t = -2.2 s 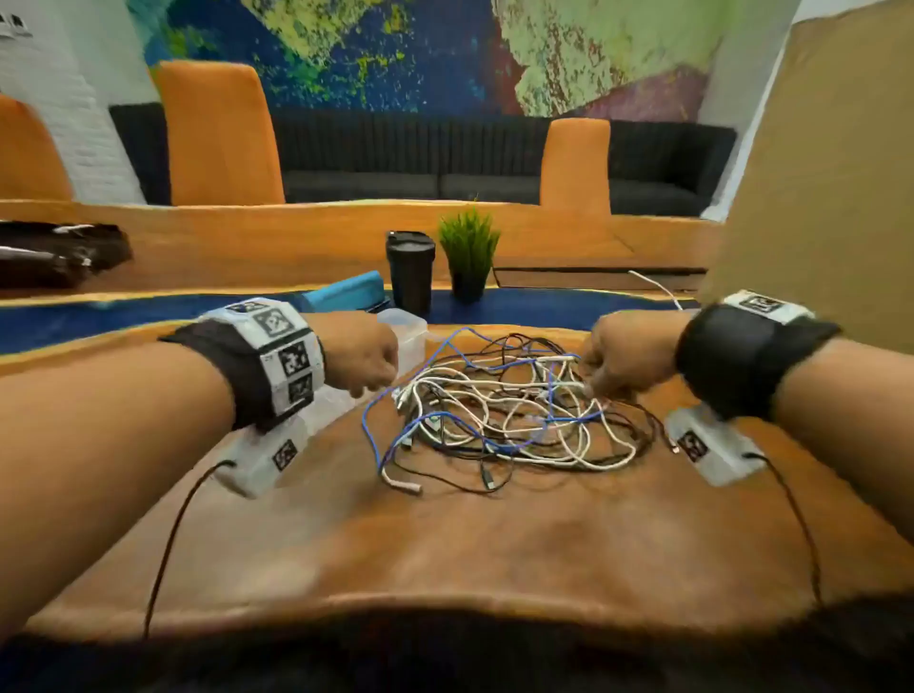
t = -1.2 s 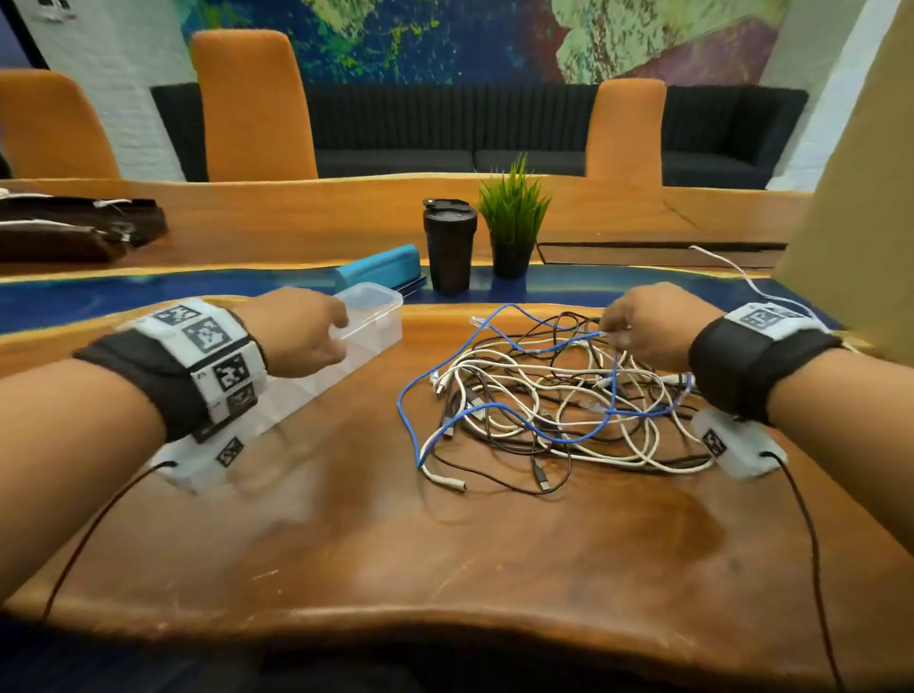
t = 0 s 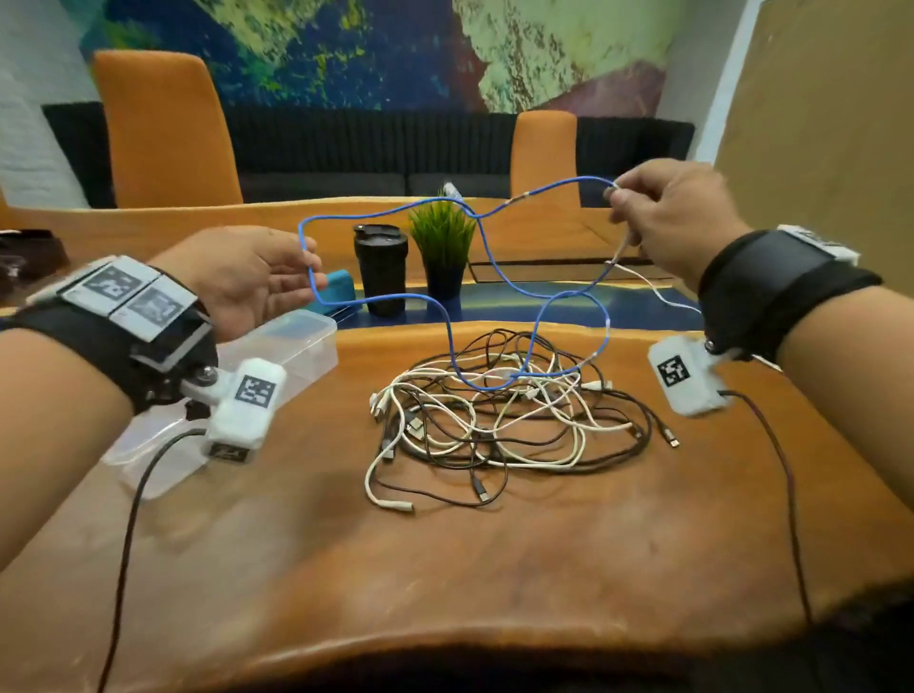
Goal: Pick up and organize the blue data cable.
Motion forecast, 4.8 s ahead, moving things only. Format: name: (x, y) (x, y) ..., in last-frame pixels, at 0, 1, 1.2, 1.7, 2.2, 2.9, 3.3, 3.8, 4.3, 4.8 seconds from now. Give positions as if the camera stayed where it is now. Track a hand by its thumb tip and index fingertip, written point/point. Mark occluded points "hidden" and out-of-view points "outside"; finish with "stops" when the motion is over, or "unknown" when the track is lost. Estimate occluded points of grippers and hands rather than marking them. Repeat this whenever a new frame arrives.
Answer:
blue data cable: (493, 293) (528, 263) (515, 279) (548, 283) (475, 274) (451, 258) (470, 229) (412, 175) (436, 237) (465, 270)
left hand: (309, 254)/(313, 245) (336, 286)/(342, 272) (449, 273)/(443, 266) (503, 281)/(502, 291) (481, 187)/(493, 197) (340, 174)/(353, 183) (431, 224)/(417, 210) (384, 129)/(400, 150) outside (440, 141)/(440, 177)
right hand: (614, 189)/(604, 198) (571, 56)/(559, 86) (553, 52)/(539, 86) (546, 170)/(531, 177) (547, 198)/(540, 180) (635, 161)/(622, 173) (567, 68)/(566, 106) outside/(533, 24) (459, 156)/(478, 195) (455, 169)/(466, 175)

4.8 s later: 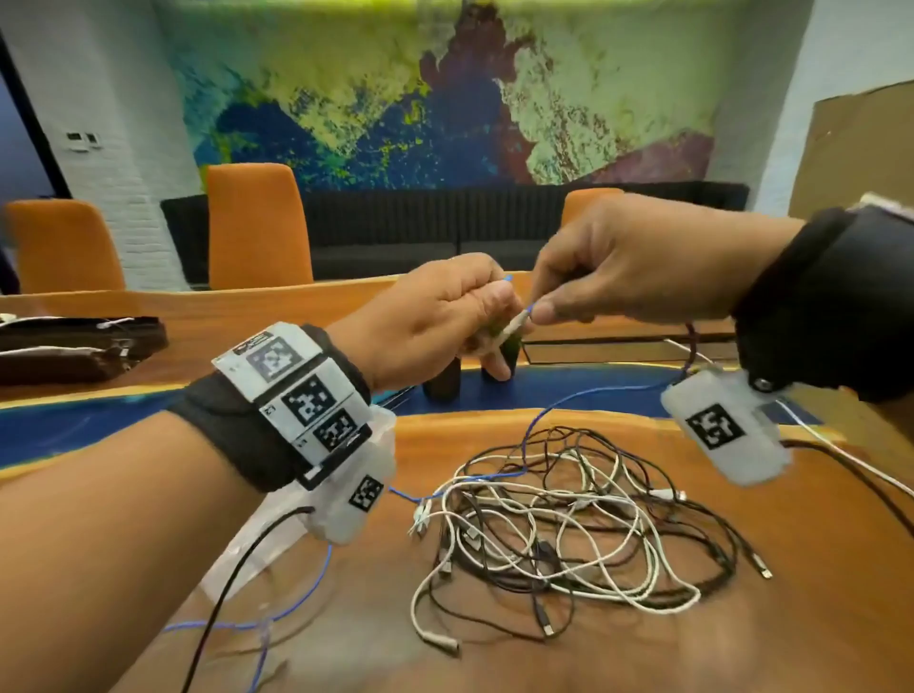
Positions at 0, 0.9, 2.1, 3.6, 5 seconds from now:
blue data cable: (536, 421) (497, 268) (480, 264) (464, 312) (415, 274)
left hand: (508, 289)/(508, 319) (485, 245)/(484, 277) (448, 197)/(459, 228) (462, 277)/(452, 307) (387, 230)/(400, 254)
right hand: (524, 319)/(534, 322) (520, 260)/(519, 275) (519, 228)/(508, 242) (495, 230)/(499, 240) (586, 362)/(584, 378)

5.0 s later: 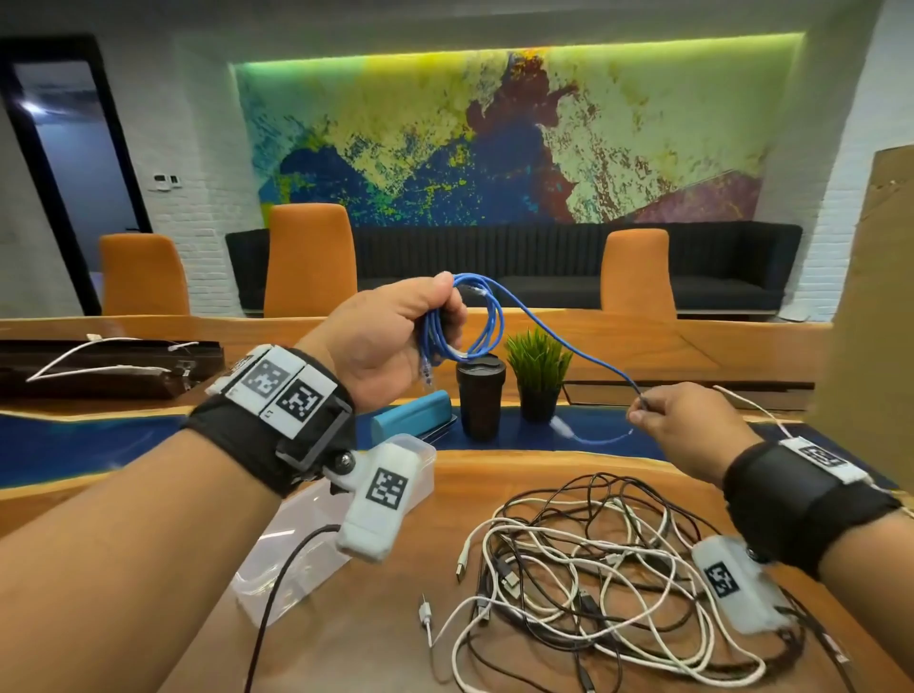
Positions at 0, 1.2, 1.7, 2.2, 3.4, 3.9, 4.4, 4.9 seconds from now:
blue data cable: (468, 317) (554, 350) (476, 347) (485, 325) (572, 329) (555, 292) (549, 368) (537, 371)
left hand: (447, 279)/(459, 302) (512, 306)/(532, 335) (459, 334)/(450, 347) (469, 327)/(471, 334) (535, 332)/(542, 327) (531, 285)/(540, 306) (525, 349)/(535, 372) (530, 344)/(526, 320)
right hand: (635, 410)/(632, 426) (568, 369)/(533, 363) (596, 407)/(578, 402) (641, 412)/(645, 424) (563, 371)/(562, 351) (552, 446)/(555, 443) (605, 328)/(597, 323) (567, 363)/(559, 341)

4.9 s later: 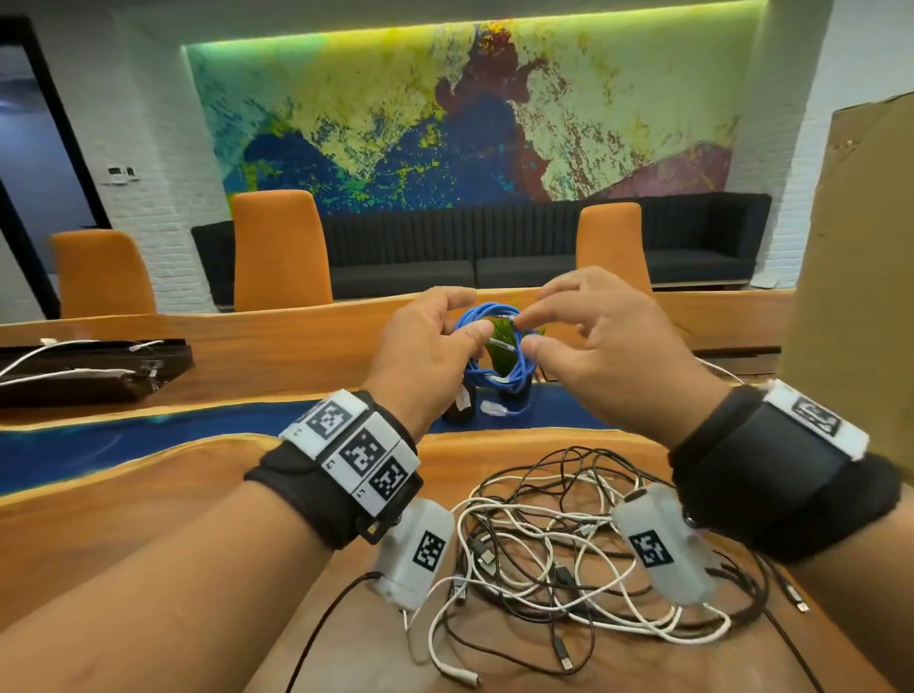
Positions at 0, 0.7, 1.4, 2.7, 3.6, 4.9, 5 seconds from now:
blue data cable: (496, 347) (449, 376) (474, 371) (439, 354) (446, 434) (437, 415) (437, 417)
left hand: (487, 321)/(484, 296) (436, 342)/(451, 342) (455, 337)/(478, 333) (417, 346)/(419, 334) (463, 406)/(483, 369) (451, 378)/(444, 369) (453, 379)/(445, 369)
right hand: (523, 337)/(515, 315) (527, 341)/(523, 359) (508, 338)/(481, 338) (501, 351)/(519, 370) (489, 373)/(489, 379) (469, 371)/(469, 372) (471, 380)/(466, 377)

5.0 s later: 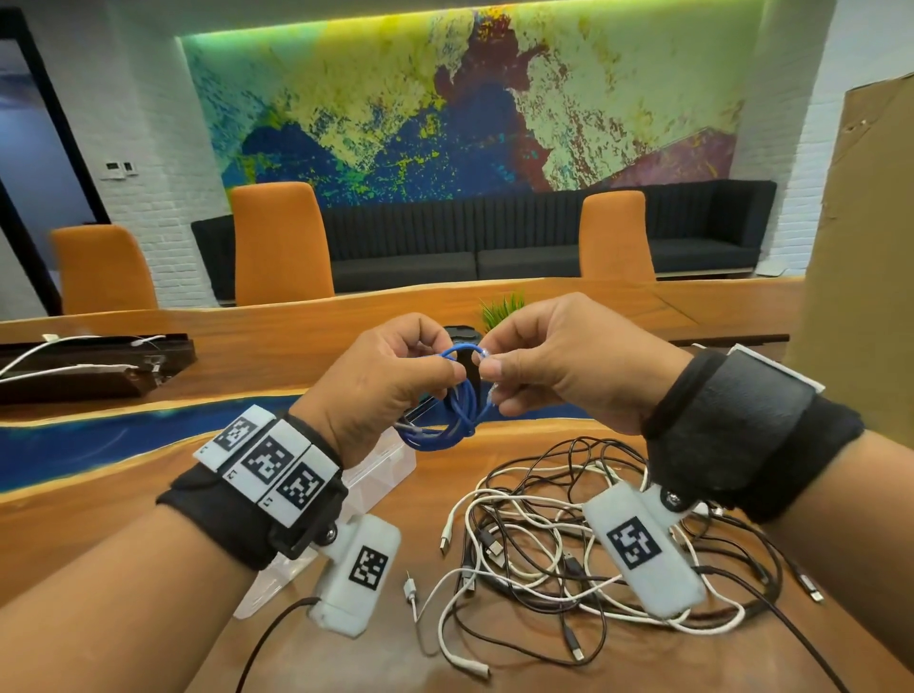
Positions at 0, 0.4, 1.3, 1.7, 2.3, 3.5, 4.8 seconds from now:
blue data cable: (446, 407) (447, 419) (452, 410) (449, 417) (462, 408) (486, 418) (481, 425)
left hand: (462, 368)/(454, 358) (470, 387)/(457, 366) (481, 385)/(479, 359) (462, 399)/(467, 361) (475, 382)/(477, 341) (493, 375)/(508, 370) (494, 388)/(496, 391)
right hand: (480, 368)/(475, 366) (474, 375)/(472, 380) (477, 400)/(489, 380) (498, 380)/(487, 383) (497, 373)/(485, 375) (501, 390)/(506, 405) (489, 427)/(502, 408)

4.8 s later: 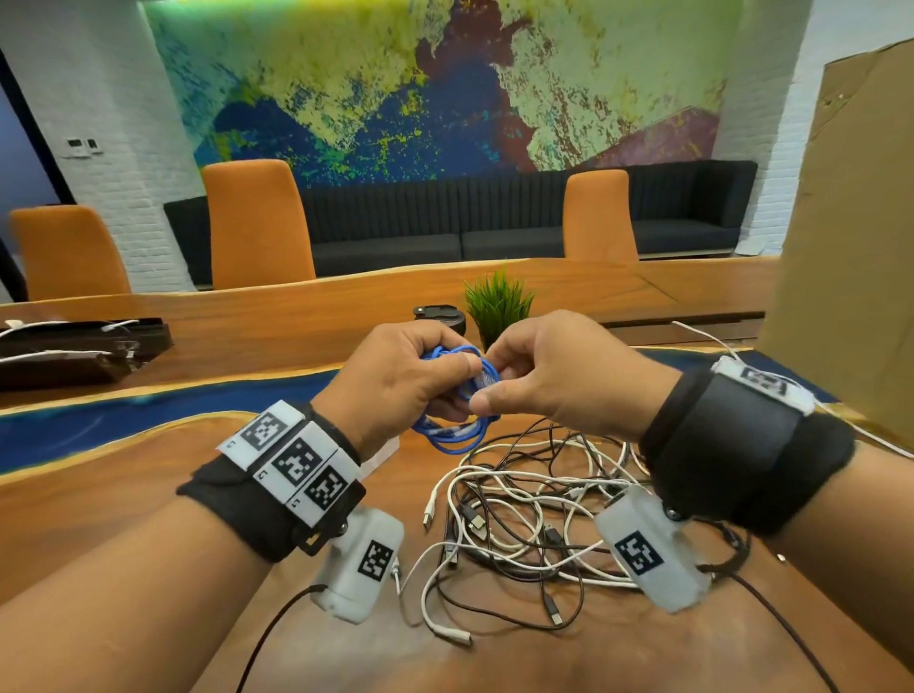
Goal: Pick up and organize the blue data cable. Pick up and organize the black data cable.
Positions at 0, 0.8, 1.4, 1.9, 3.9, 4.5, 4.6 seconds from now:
blue data cable: (460, 400) (532, 330) (698, 437) (649, 448) stops
left hand: (472, 362)/(475, 366) (515, 286)/(522, 303) (517, 590)/(557, 548) (465, 569)/(503, 548) unknown
right hand: (467, 401)/(480, 382) (550, 339)/(544, 331) (731, 435)/(732, 436) (613, 397)/(606, 390) unknown

